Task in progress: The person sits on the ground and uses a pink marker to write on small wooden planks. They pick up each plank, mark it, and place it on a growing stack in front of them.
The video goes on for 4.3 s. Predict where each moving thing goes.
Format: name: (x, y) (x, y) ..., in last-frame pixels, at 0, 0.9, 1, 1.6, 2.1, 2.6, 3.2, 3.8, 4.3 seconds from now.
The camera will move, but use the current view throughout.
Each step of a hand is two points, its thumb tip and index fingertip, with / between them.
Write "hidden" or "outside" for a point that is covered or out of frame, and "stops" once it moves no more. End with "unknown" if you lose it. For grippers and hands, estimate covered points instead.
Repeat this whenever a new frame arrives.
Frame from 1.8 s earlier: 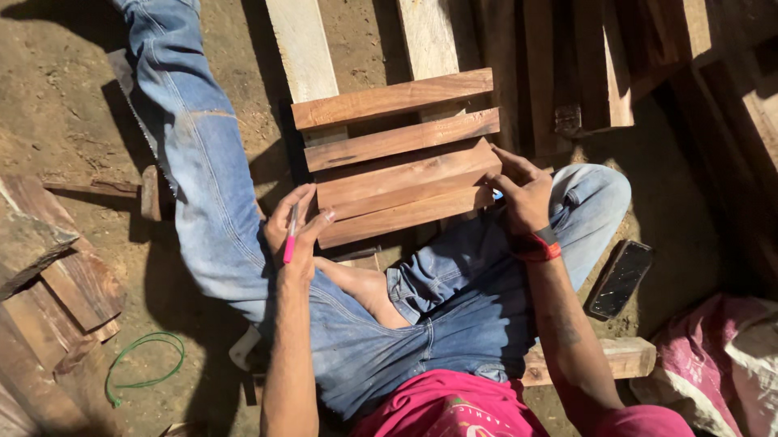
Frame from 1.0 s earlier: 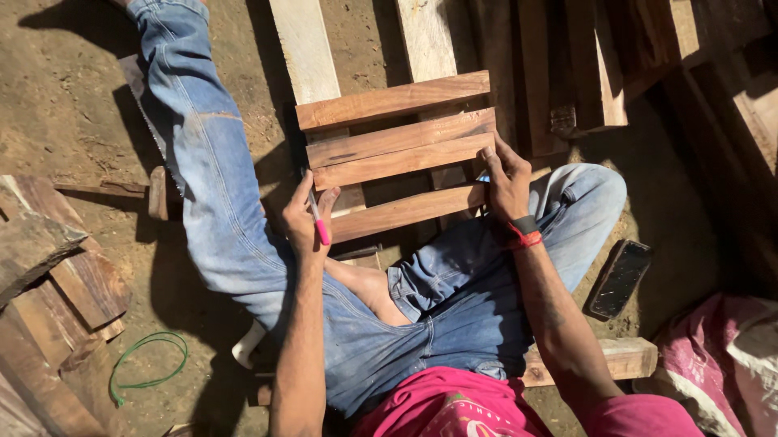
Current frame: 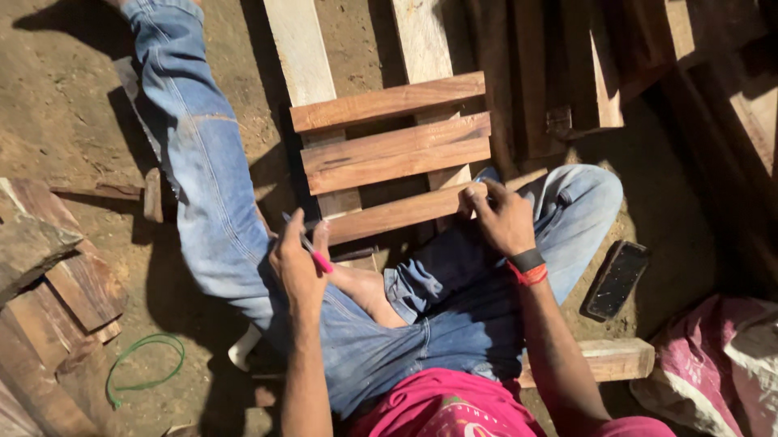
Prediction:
pink marker pen: (311, 249) (277, 300) (273, 299) (259, 277) (261, 302) (269, 305) (405, 333) (355, 303) (284, 199)
brown wooden plank with pale edge: (401, 214) (399, 226) (395, 227) (392, 226) (401, 226) (400, 221) (466, 102) (372, 79) (387, 87)
left hand: (328, 219)/(303, 205) (313, 274)/(287, 244) (310, 272)/(286, 240) (288, 249)/(297, 255) (321, 281)/(324, 270) (318, 264)/(320, 261) (426, 285)/(418, 268) (367, 269)/(355, 255) (302, 159)/(279, 141)
right hand: (472, 185)/(487, 177) (490, 240)/(500, 198) (486, 241)/(498, 196) (486, 191)/(485, 172) (521, 175)/(493, 176) (532, 188)/(497, 159) (467, 145)/(468, 61) (377, 96)/(346, 61) (355, 102)/(383, 75)

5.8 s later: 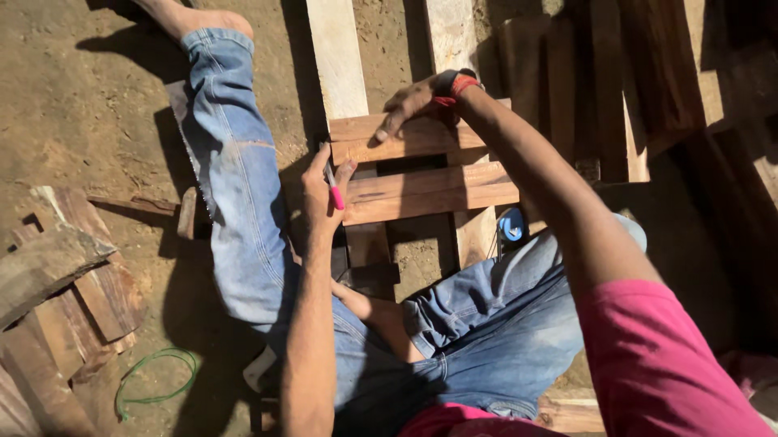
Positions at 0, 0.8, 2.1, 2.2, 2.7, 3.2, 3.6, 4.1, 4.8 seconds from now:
pink marker pen: (332, 185) (315, 221) (100, 418) outside (299, 347) (358, 328) (401, 322) (395, 332) (374, 330)
brown wooden plank with pale edge: (419, 120) (423, 135) stops
orange-brown wooden plank: (419, 143) (425, 158) stops
dark-grained wooden plank: (43, 382) (43, 382) (72, 397) (105, 392) (365, 292) (453, 263) (450, 259) (449, 255) (476, 274)
left hand: (354, 161)/(338, 141) (340, 190)/(325, 170) (129, 393)/(106, 402) (144, 405)/(125, 398) (325, 321)/(332, 297) (394, 309)/(386, 282) (425, 279)/(425, 266) (428, 294)/(426, 285) (420, 306)/(422, 294)
right hand: (378, 145)/(391, 135) (391, 164)/(384, 152) (546, 153)/(561, 123) (546, 172)/(558, 150) (429, 251)/(388, 235) (490, 232)/(469, 213) (478, 240)/(465, 227) (478, 241)/(467, 231) (537, 242)/(488, 243)

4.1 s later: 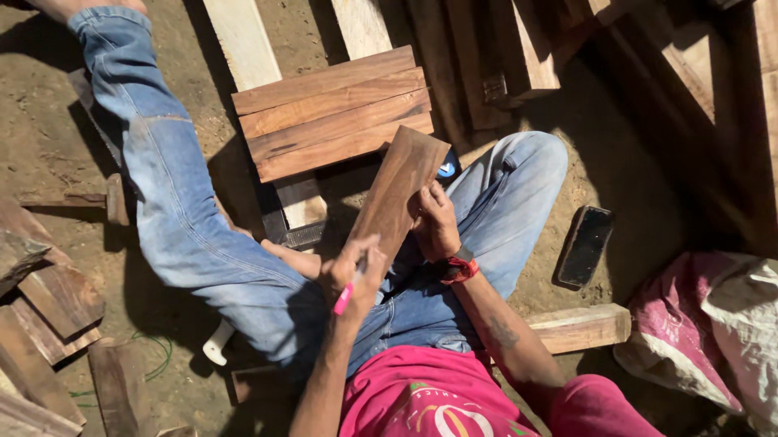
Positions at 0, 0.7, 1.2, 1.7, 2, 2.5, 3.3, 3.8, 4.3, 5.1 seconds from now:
pink marker pen: (349, 288) (321, 285) (367, 259) (339, 314) (311, 330) (298, 234) (302, 216) (287, 241) (153, 383) (121, 296)
dark-grained wooden plank: (395, 206) (427, 220) (437, 210) (428, 214) (419, 218) (366, 188) (355, 167) (368, 162) stops
rough wooden plank with a knot: (122, 388) (122, 388) (122, 388) (122, 388) (122, 388) (122, 388) (122, 388) (122, 388) (138, 375) (134, 359)
left hand: (376, 247)/(374, 237) (363, 256)/(366, 245) (409, 235)/(406, 227) (373, 278)/(370, 271) (338, 281)/(330, 267) (309, 224)/(290, 198) (315, 196)/(285, 174) (269, 205)/(245, 187) (174, 359)/(96, 369) (121, 399)/(112, 299)
right hand: (425, 190)/(415, 182) (482, 180)/(435, 190) (478, 182)/(431, 189) (479, 181)/(432, 190) (486, 178)/(439, 182) (458, 157)/(445, 142) (434, 148)/(448, 126) (446, 139)/(460, 118) (478, 124)/(501, 105) (346, 242)/(308, 228)

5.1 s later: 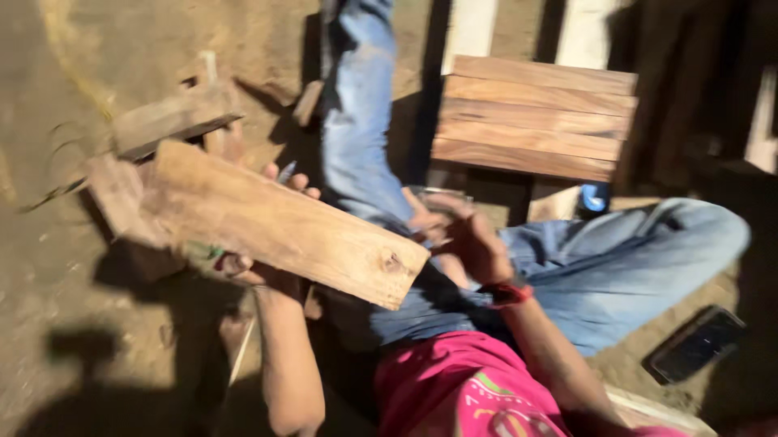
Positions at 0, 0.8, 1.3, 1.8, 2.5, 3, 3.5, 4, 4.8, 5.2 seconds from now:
pink marker pen: (286, 175) (373, 203) (387, 238) (382, 228) (406, 224) (438, 226) (398, 259) (465, 250) (426, 250) (407, 222)
rough wooden plank with a knot: (286, 225) (419, 179) (471, 205) (504, 209) (482, 210) (491, 215) (506, 210) (513, 198) (540, 206) (501, 198)
left hand: (255, 252)/(273, 175) (414, 182)/(393, 150) (424, 204)/(414, 171) (396, 201)/(412, 179) (435, 202)/(445, 189) (481, 215)/(486, 209) (439, 247)/(440, 240) (505, 228)/(508, 217) (441, 238)/(442, 210) (425, 206)/(416, 175)
right hand: (477, 222)/(439, 196) (456, 253)/(398, 244) (488, 199)/(439, 183) (501, 206)/(469, 184) (491, 203)/(454, 187) (478, 215)/(458, 194) (518, 208)/(474, 178) (517, 209)/(485, 188) (561, 219)/(527, 181) (501, 195)/(493, 196)

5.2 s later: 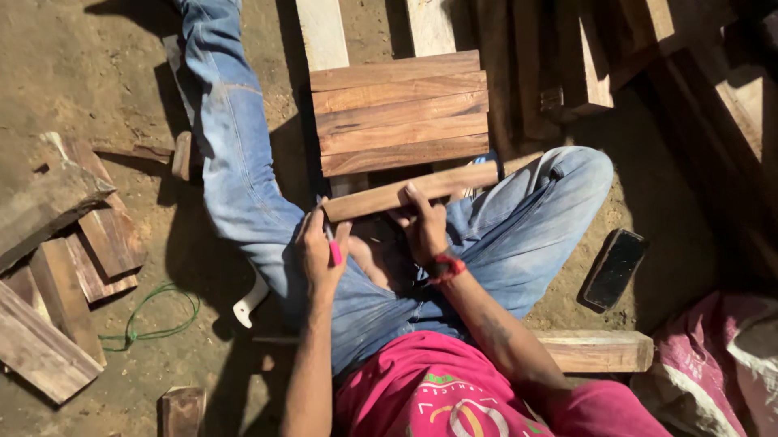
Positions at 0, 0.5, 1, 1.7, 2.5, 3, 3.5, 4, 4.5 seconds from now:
pink marker pen: (332, 243) (337, 215) (336, 219) (333, 213) (141, 261) (146, 321) outside (303, 282) (272, 299)
rough wooden plank with a knot: (411, 192) (410, 178) (409, 179) (407, 176) (402, 203) (269, 242) (207, 252) (183, 245) (183, 245)
reddish streaked wooden plank: (105, 226) (105, 226) (105, 226) (105, 226) (116, 220) (145, 237) (146, 350) (247, 233) (338, 205)
left hand: (345, 221)/(325, 195) (361, 198)/(335, 191) (362, 195)/(329, 190) (357, 196)/(331, 195) (139, 246)/(110, 248) (153, 283)/(144, 277) (152, 429)/(136, 425) (264, 328)/(279, 295) (282, 271)/(282, 243)
right hand: (414, 188)/(408, 191) (409, 171)/(403, 174) (410, 170)/(402, 170) (430, 173)/(423, 180) (423, 204)/(416, 209) (274, 256)/(277, 244) (217, 276)/(230, 238) (267, 206)/(239, 210) (350, 181)/(341, 162)

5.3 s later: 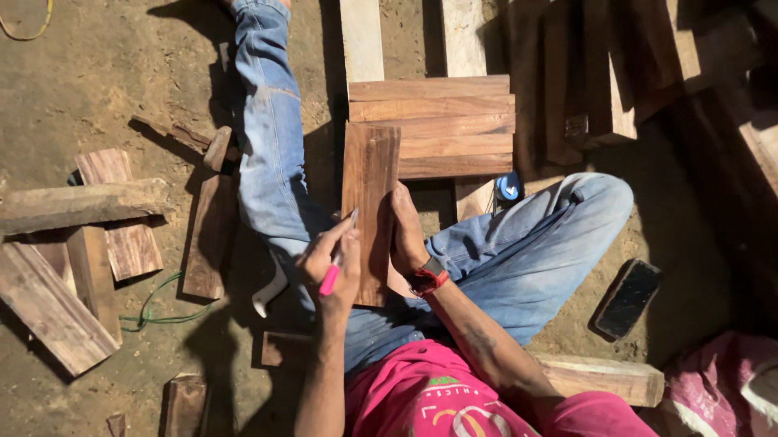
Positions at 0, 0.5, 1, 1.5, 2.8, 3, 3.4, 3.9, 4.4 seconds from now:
pink marker pen: (337, 261) (303, 266) (345, 280) (284, 227) (348, 223) (343, 220) (341, 218) (349, 222) (361, 220)
reddish streaked wooden plank: (368, 214) (386, 219) (395, 223) (386, 254) (428, 191) (424, 192) (419, 192) (424, 192) (430, 191)
left hand: (354, 236)/(357, 216) (340, 240)/(337, 232) (373, 249)/(372, 239) (310, 214)/(296, 174) (376, 205)/(345, 182) (374, 206)/(344, 186) (372, 203)/(339, 186) (383, 206)/(342, 185) (391, 205)/(350, 185)
right hand: (399, 195)/(383, 181) (417, 182)/(382, 184) (421, 183)/(386, 188) (374, 211)/(355, 222) (486, 200)/(504, 170) (490, 208)/(494, 176) (507, 196)/(504, 189) (498, 184)/(499, 181) (508, 182)/(507, 181)

